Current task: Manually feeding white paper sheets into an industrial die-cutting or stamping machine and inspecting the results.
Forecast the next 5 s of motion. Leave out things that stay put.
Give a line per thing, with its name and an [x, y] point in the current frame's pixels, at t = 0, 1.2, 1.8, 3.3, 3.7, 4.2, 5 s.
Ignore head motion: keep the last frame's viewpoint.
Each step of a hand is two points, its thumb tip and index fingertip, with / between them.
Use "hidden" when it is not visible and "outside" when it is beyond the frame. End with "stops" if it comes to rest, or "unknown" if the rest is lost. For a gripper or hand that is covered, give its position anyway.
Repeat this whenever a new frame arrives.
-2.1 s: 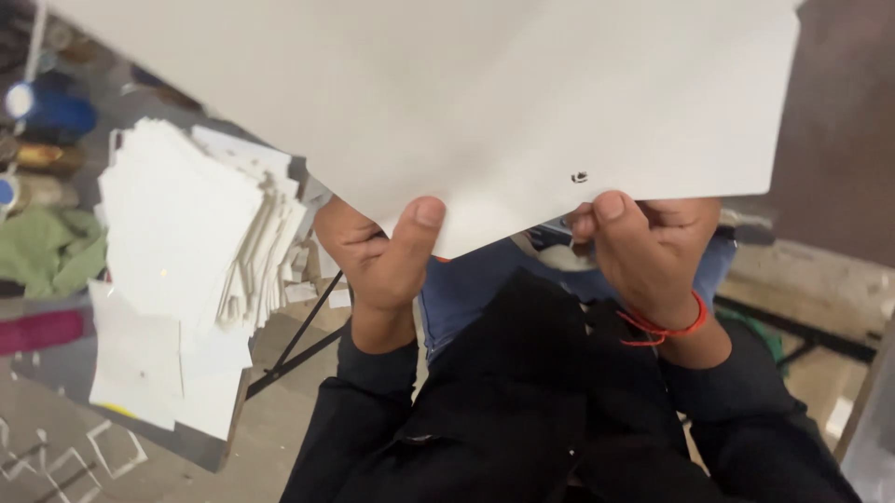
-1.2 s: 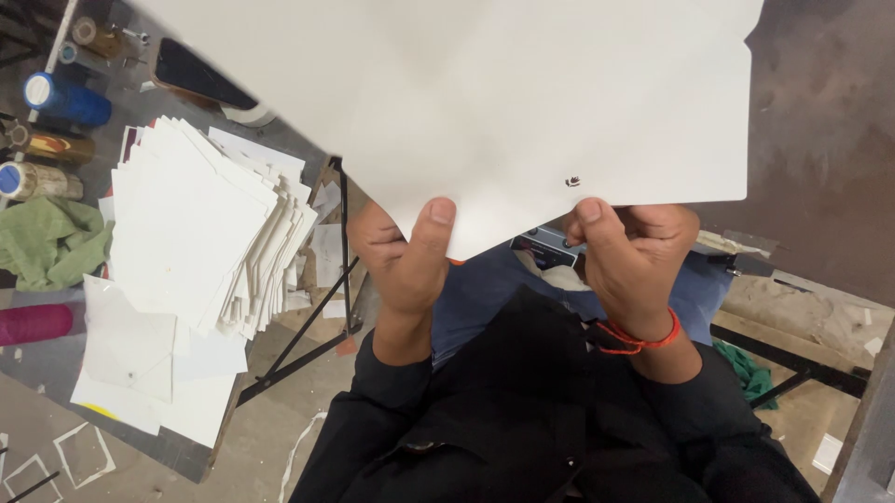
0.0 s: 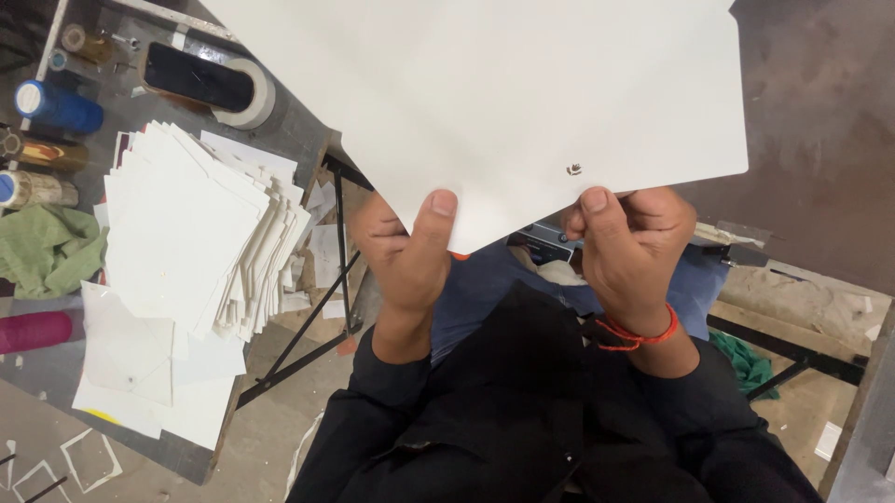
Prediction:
white die-cut sheet with gold emblem: [510, 84] [543, 82] [530, 87] [489, 191] [485, 224] [505, 218] [492, 229]
left hand: [443, 193]/[447, 219] [460, 182]/[473, 185] [456, 176]/[466, 187] [541, 318]/[564, 314] [579, 341]/[597, 342] [592, 334]/[602, 339] [587, 324]/[594, 335]
right hand: [596, 189]/[580, 200] [619, 196]/[595, 213] [620, 184]/[603, 204] [626, 193]/[593, 188] [621, 198]/[591, 228] [628, 196]/[598, 222] [629, 204]/[590, 228]

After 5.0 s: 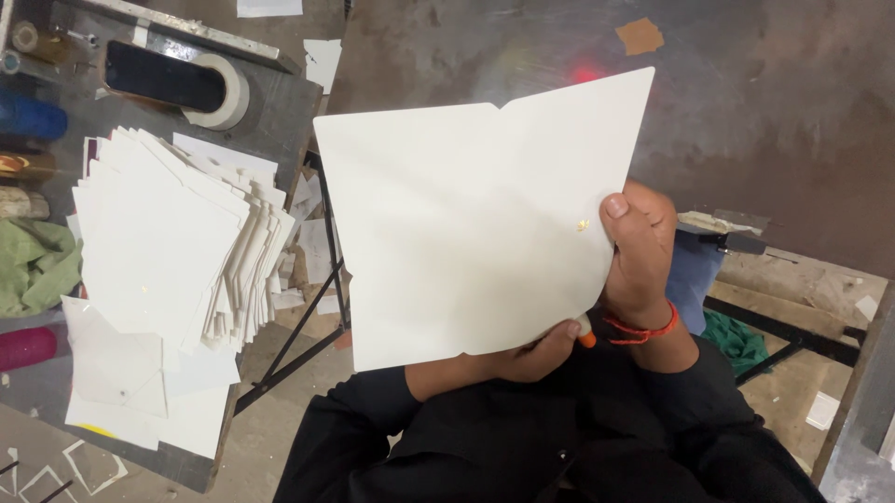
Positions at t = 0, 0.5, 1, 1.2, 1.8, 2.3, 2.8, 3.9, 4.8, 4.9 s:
white die-cut sheet with gold emblem: [478, 226] [535, 126] [584, 97] [581, 93] [582, 94] [595, 94] [592, 99] [524, 91] [577, 96] [580, 96]
left hand: [576, 322]/[583, 333] [524, 271]/[543, 274] [488, 210]/[507, 217] [485, 204]/[505, 210] [483, 201]/[504, 201] [485, 195]/[504, 191] [497, 209]/[508, 211] [534, 236]/[532, 231] [504, 204]/[514, 215] [502, 204]/[513, 215]
right hand: [617, 200]/[577, 225] [644, 201]/[617, 180] [639, 205]/[630, 231] [640, 198]/[628, 219] [636, 196]/[624, 208] [632, 206]/[622, 219] [637, 204]/[629, 218] [647, 182]/[635, 220] [640, 192]/[627, 212] [639, 193]/[627, 214]

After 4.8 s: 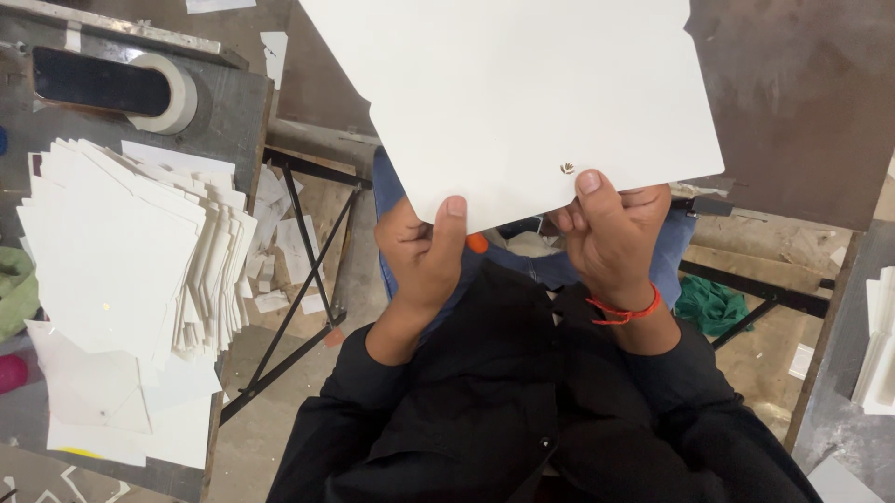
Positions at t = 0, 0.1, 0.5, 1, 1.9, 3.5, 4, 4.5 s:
white die-cut sheet with gold emblem: [524, 77] [527, 77] [531, 69] [162, 221] [197, 303] stops
left hand: [454, 198]/[467, 207] [452, 198]/[467, 207] [442, 191]/[457, 192] [122, 300]/[142, 299] unknown
right hand: [588, 170]/[577, 193] [587, 172]/[577, 195] [586, 170]/[578, 178] [549, 209]/[544, 219] outside unknown

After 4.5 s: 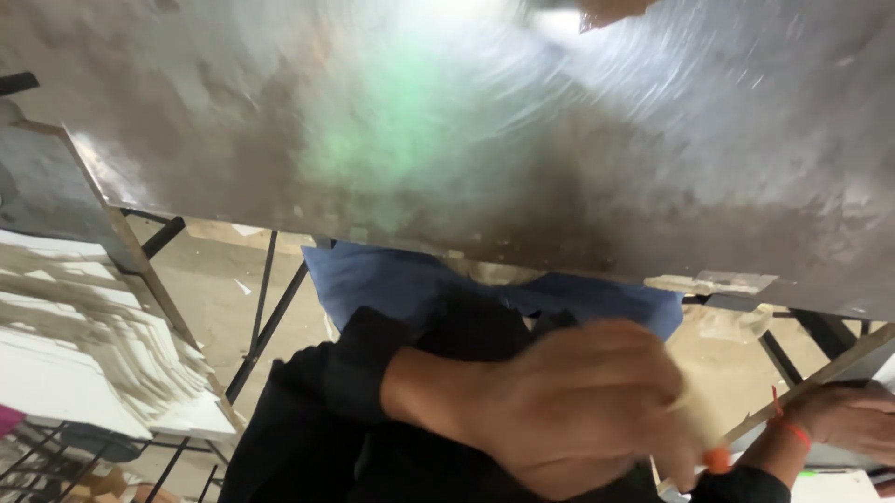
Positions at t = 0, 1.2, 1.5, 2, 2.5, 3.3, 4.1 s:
right hand: [878, 404]/[871, 406] outside outside outside [663, 97]/[655, 80] [648, 38]/[629, 26] [574, 1]/outside

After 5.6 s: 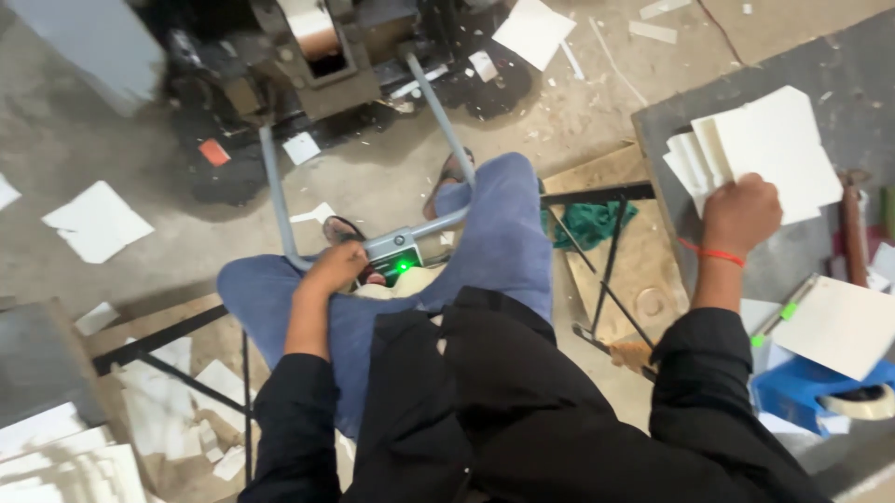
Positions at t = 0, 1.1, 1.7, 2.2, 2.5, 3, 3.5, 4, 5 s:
white die-cut sheet: hidden [268, 79] outside outside stops
white die-cut sheet: [776, 154] [319, 15] outside outside hidden hidden hidden hidden outside
white die-cut sheet: hidden [666, 173] [666, 173] [666, 173] [666, 173] [757, 152] [774, 175] [745, 183] outside
left hand: [367, 258]/[362, 262] [374, 178]/[334, 114] outside [37, 480]/[28, 471] [274, 272]/[261, 264] [329, 237]/[328, 230] [330, 248]/[329, 240] [343, 261]/[345, 252] [24, 419]/[24, 382]
right hand: [734, 192]/[737, 196] [400, 67]/[370, 38] [345, 26]/[316, 19] [324, 32]/outside outside [713, 174]/[731, 170] [738, 208]/[741, 214] [730, 218]/[732, 217] [346, 41]/[314, 32]

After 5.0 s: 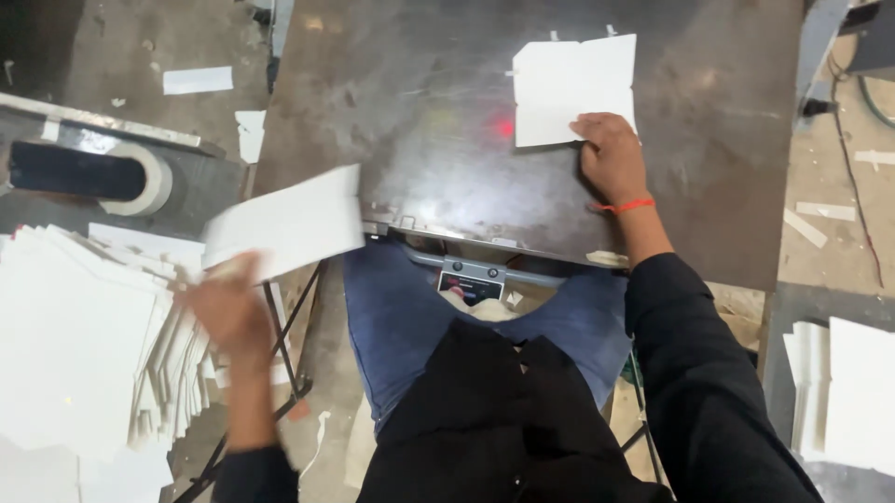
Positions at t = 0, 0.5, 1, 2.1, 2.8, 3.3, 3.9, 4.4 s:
white die-cut sheet: [284, 224] [68, 318] [78, 351] [78, 351] [78, 351] [78, 351] [78, 351] hidden
white die-cut sheet: [573, 91] [562, 99] [611, 74] hidden [662, 38] [662, 38] [636, 168] [113, 286]
white die-cut sheet: [863, 394] [863, 394] [863, 394] [876, 451] [866, 401] [707, 70] [645, 65] [615, 67]
left hand: [233, 280]/[251, 256] [152, 371]/[117, 368] [434, 277]/[427, 262] [448, 275]/[439, 274] [503, 269]/[507, 265] [593, 219]/[588, 161] [548, 253]/[562, 219] [122, 379]/[134, 351]
right hand: [593, 143]/[573, 127] [557, 166]/[570, 129] [589, 103]/[599, 83] [837, 470]/[841, 483] [875, 412]/[872, 405] [656, 160]/[652, 122] [616, 143]/[595, 123] [603, 132]/[600, 113]

